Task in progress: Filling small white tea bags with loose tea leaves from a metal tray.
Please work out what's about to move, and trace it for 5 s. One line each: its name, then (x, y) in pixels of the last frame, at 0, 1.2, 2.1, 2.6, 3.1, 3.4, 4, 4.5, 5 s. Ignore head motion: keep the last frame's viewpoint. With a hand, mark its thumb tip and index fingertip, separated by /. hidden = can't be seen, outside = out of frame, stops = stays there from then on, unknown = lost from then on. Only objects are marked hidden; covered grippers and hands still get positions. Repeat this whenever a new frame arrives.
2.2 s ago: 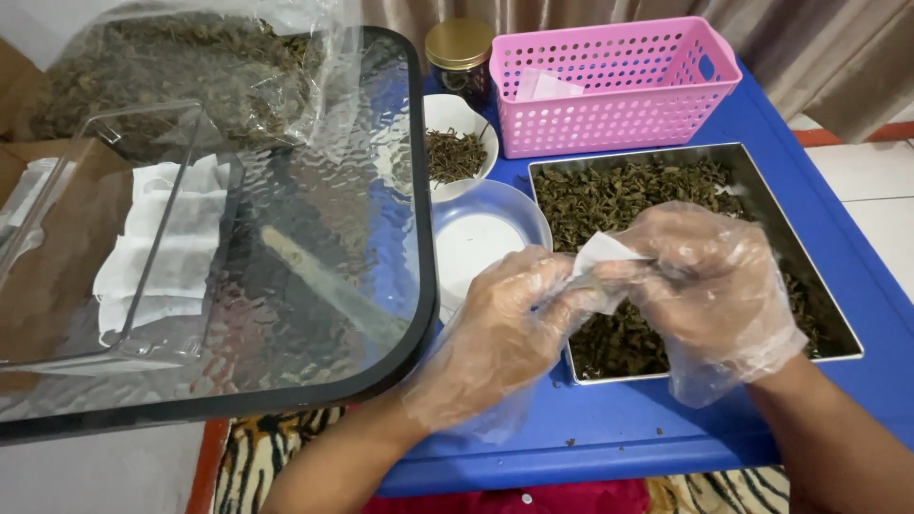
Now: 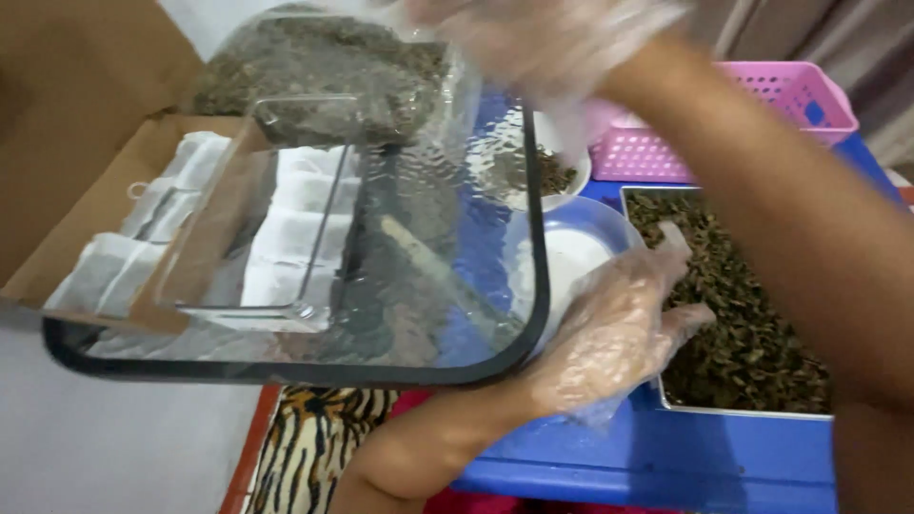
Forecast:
small white tea bag: hidden hidden (749, 55) (754, 177) (710, 276) (725, 269) (726, 243) (722, 254) (717, 274)
left hand: (707, 309)/(686, 268) (612, 249)/(606, 230) (631, 249)/(620, 224) (686, 246)/(694, 223) (712, 271)/(705, 264) (730, 283)/(704, 243) (740, 293)/(741, 273) (741, 293)/(733, 282) (729, 292)/(727, 292)
right hand: (437, 38)/(398, 25) (672, 118)/(671, 113) (756, 65)/(779, 67) (828, 162)/(850, 152) (803, 266)/(798, 240) (761, 274)/(771, 275) (748, 293)/(751, 275) (737, 298)/(739, 283) (743, 299)/(742, 290)

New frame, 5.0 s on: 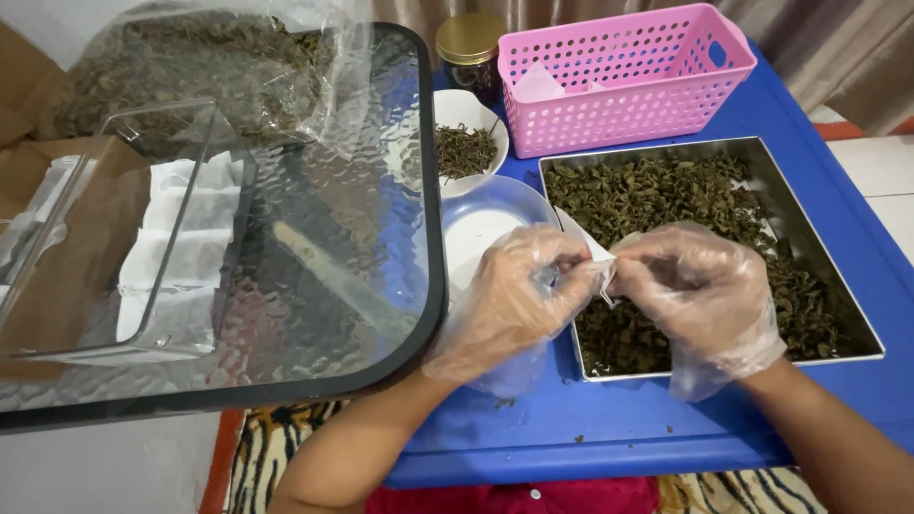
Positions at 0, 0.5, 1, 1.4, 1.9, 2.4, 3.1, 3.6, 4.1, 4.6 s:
small white tea bag: (587, 247) (589, 256) (596, 261) (611, 275) (612, 277) (608, 269) (613, 285) (613, 285) (607, 274) (607, 273)
left hand: (594, 266)/(596, 264) (585, 271)/(585, 275) (588, 265)/(583, 251) (600, 290)/(614, 259) (597, 280)/(602, 261) (569, 271)/(606, 248) (629, 318)/(602, 252) (594, 275)/(611, 259) (589, 281)/(604, 243) (583, 274)/(605, 236)
right hand: (617, 268)/(613, 260) (611, 267)/(618, 258) (614, 281)/(610, 268) (634, 284)/(628, 267) (648, 275)/(648, 259) (622, 274)/(621, 268) (639, 292)/(619, 273) (634, 285)/(629, 269) (664, 299)/(663, 296) (641, 295)/(635, 294)

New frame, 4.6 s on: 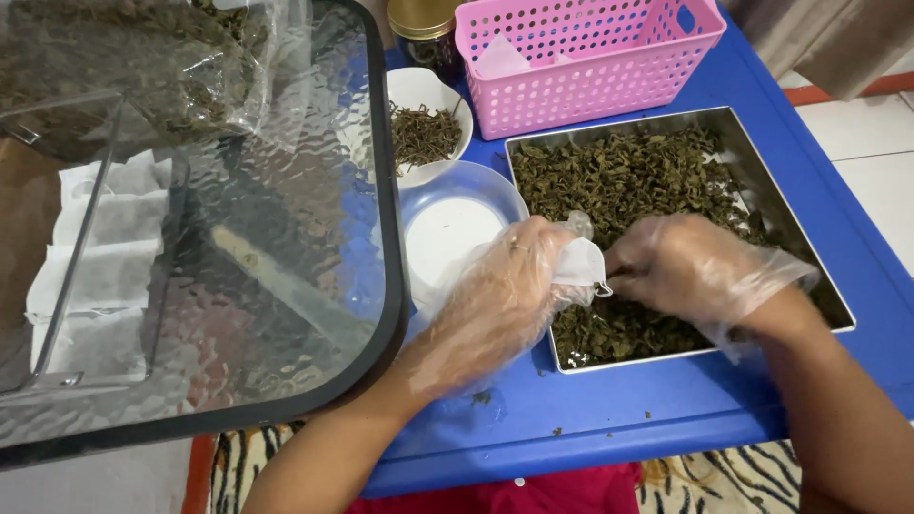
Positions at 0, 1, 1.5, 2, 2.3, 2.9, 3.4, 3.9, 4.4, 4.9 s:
small white tea bag: (578, 266) (591, 291) (591, 288) (582, 270) (580, 268) (579, 267) (592, 268) (591, 275) (583, 260) (586, 265)
pinch of dried tea leaves: hidden (611, 272) (615, 267) (605, 257) (598, 259) hidden hidden hidden hidden hidden
left hand: (554, 267)/(575, 225) (551, 271)/(574, 269) (561, 284)/(588, 258) (576, 281)/(582, 249) (573, 282)/(582, 245) (562, 271)/(574, 239) (572, 264)/(579, 247) (573, 263)/(578, 258) (576, 279)/(578, 240) (578, 288)/(578, 232)
right hand: (616, 282)/(611, 280) (626, 299)/(606, 259) (622, 283)/(620, 257) (638, 262)/(622, 235) (620, 290)/(616, 248) (622, 275)/(625, 237) (628, 257)/(614, 238) (607, 296)/(585, 269) (632, 271)/(619, 248) (612, 291)/(593, 280)

